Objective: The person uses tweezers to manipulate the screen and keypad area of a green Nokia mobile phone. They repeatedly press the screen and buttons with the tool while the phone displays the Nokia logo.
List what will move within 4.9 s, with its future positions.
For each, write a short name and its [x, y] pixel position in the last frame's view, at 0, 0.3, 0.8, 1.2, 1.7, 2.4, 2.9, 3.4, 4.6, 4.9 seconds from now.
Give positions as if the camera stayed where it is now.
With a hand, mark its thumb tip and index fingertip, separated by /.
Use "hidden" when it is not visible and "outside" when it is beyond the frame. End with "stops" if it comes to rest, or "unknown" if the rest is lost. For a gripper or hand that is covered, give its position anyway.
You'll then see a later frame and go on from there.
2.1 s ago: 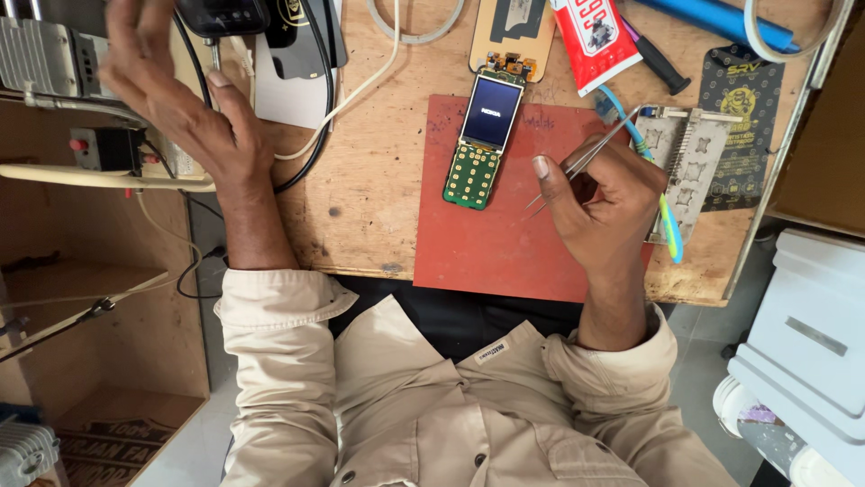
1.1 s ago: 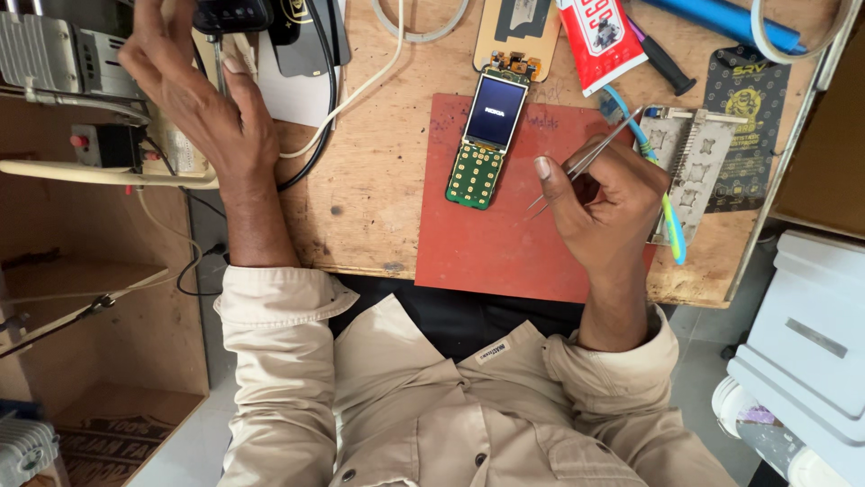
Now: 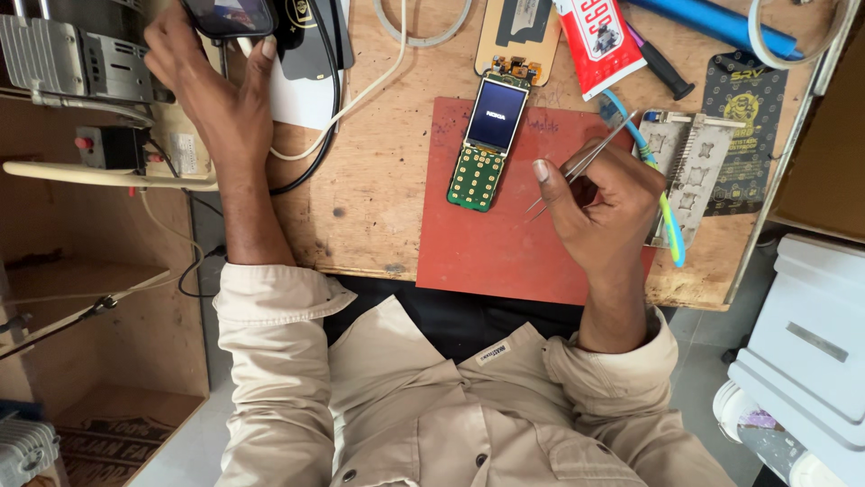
metal tweezers: [582, 161] [582, 161] [582, 162] [584, 162] [598, 151] [596, 143] [597, 147] [598, 147] [607, 151] [607, 152]
left hand: [280, 58]/outside [267, 48]/[175, 6] [270, 41]/[181, 8] [268, 38]/[178, 4] [267, 43]/[179, 6] [262, 49]/[179, 9] [271, 38]/[178, 5] [268, 50]/[179, 9] [274, 39]/[180, 10] [270, 46]/[183, 12]
right hand: [541, 160]/[566, 187] [542, 160]/[566, 187] [542, 161]/[567, 188] [544, 159]/[566, 183] [556, 140]/[562, 139] [557, 139]/[554, 139] [565, 139]/[553, 141] [568, 137]/[556, 140] [576, 132]/[556, 131] [576, 129]/[555, 132]

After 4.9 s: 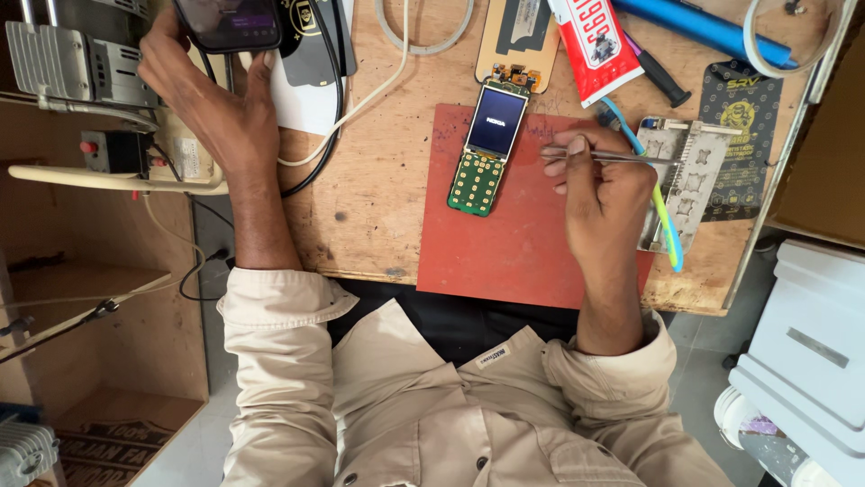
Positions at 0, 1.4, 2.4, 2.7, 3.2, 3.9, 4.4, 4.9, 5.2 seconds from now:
black smartphone: [230, 23] hidden [270, 19] [266, 17] [217, 5] hidden hidden hidden hidden

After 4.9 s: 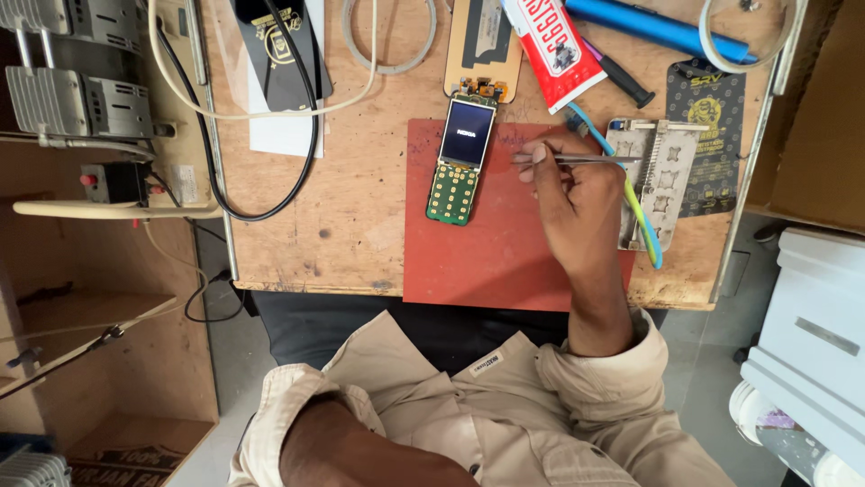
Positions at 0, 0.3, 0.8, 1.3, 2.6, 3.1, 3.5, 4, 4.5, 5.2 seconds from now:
green Nokia phone with exposed keypad board: [461, 158] [461, 158] [465, 155] [466, 154] [482, 202] [482, 202] [482, 203] [491, 221] [487, 235] [490, 240]
metal tweezers: [576, 158] [575, 151] [576, 157] [574, 154] [594, 186] [588, 192] [581, 193] [635, 213] [637, 246] [646, 249]
left hand: [459, 349]/[449, 335] [466, 339]/[452, 326] [480, 183]/[433, 115] [477, 178]/[446, 135] [488, 218]/[463, 195] [490, 220]/[464, 195] [490, 222]/[463, 199] [470, 218]/[470, 202] [481, 218]/[469, 204] [466, 214]/[471, 212]
right hand: [541, 143]/[526, 147] [541, 142]/[527, 146] [539, 146]/[530, 147] [538, 145]/[526, 150] [541, 167]/[555, 160] [532, 175]/[548, 164] [527, 180]/[543, 165] [592, 202]/[604, 185] [574, 232]/[612, 214] [562, 243]/[616, 218]

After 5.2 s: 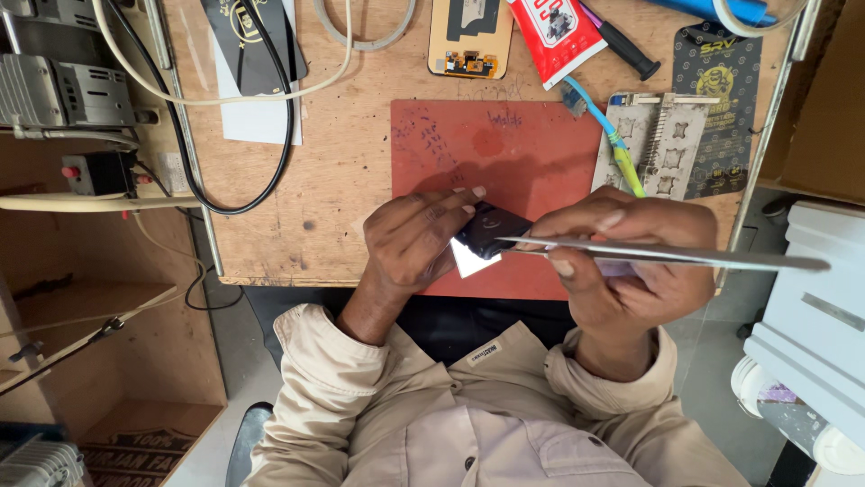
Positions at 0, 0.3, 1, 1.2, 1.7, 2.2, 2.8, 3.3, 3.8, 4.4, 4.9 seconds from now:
green Nokia phone with exposed keypad board: [487, 235] [492, 235] [443, 181] [447, 178] [446, 151] [448, 150] [446, 154] [455, 151] [467, 144] [485, 157] [494, 175]
metal tweezers: [660, 253] [666, 296] [688, 208] [668, 188] [595, 155] [551, 176] [527, 188] [576, 157] [611, 156] [626, 170] [607, 169]
left hand: [460, 207]/[464, 206] [469, 206]/[462, 206] [461, 193]/[440, 169] [465, 193]/[450, 169] [462, 175]/[447, 139] [459, 170]/[447, 137] [458, 171]/[442, 135] [464, 172]/[453, 148] [475, 168]/[465, 129] [486, 183]/[484, 147] [489, 201]/[492, 170]
right hand: [565, 246]/[626, 216] [582, 283]/[657, 253] [617, 196]/[641, 195] [598, 182]/[621, 181] [549, 159]/[557, 148] [505, 176]/[511, 168] [475, 189]/[479, 183] [549, 147]/[549, 137] [564, 144]/[566, 134] [574, 157]/[581, 139] [552, 156]/[565, 143]

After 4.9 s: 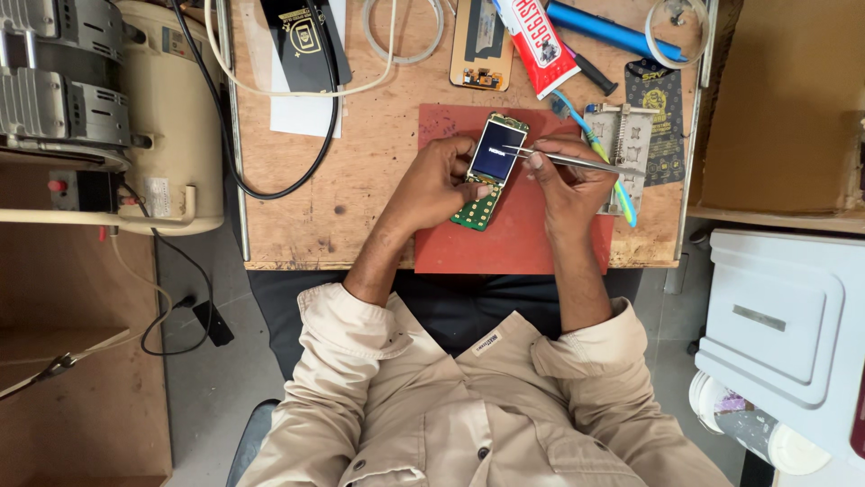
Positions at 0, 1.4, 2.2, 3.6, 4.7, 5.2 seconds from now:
metal tweezers: [572, 160] [579, 156] [572, 159] [588, 150] stops
left hand: [488, 191]/[489, 167] [487, 188]/[488, 166] [486, 189]/[487, 163] [483, 178]/[483, 141] stops
right hand: [533, 153]/[541, 144] [544, 146]/[546, 140] [537, 149]/[541, 143] [577, 138]/[568, 122] [581, 139]/[577, 117] [581, 140]/[577, 116]

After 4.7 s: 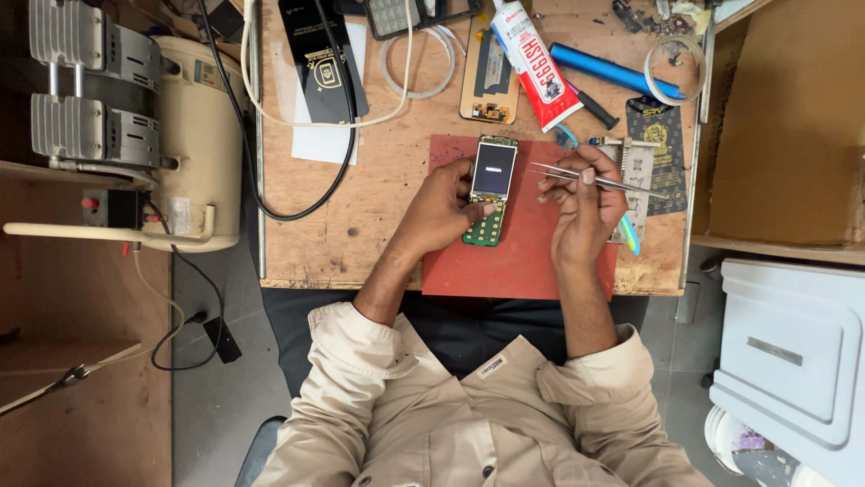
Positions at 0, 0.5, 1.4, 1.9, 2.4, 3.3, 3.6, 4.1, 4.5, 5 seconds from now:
metal tweezers: [599, 181] [600, 183] [600, 183] [600, 183] [597, 179] [560, 180] [554, 183] [545, 186] stops
right hand: [586, 170]/[583, 150] [586, 171]/[583, 150] [589, 171]/[584, 150] [586, 171]/[583, 150] [588, 171]/[585, 148] [545, 178]/[584, 131] [542, 185]/[591, 132] [535, 187]/[565, 135] stops

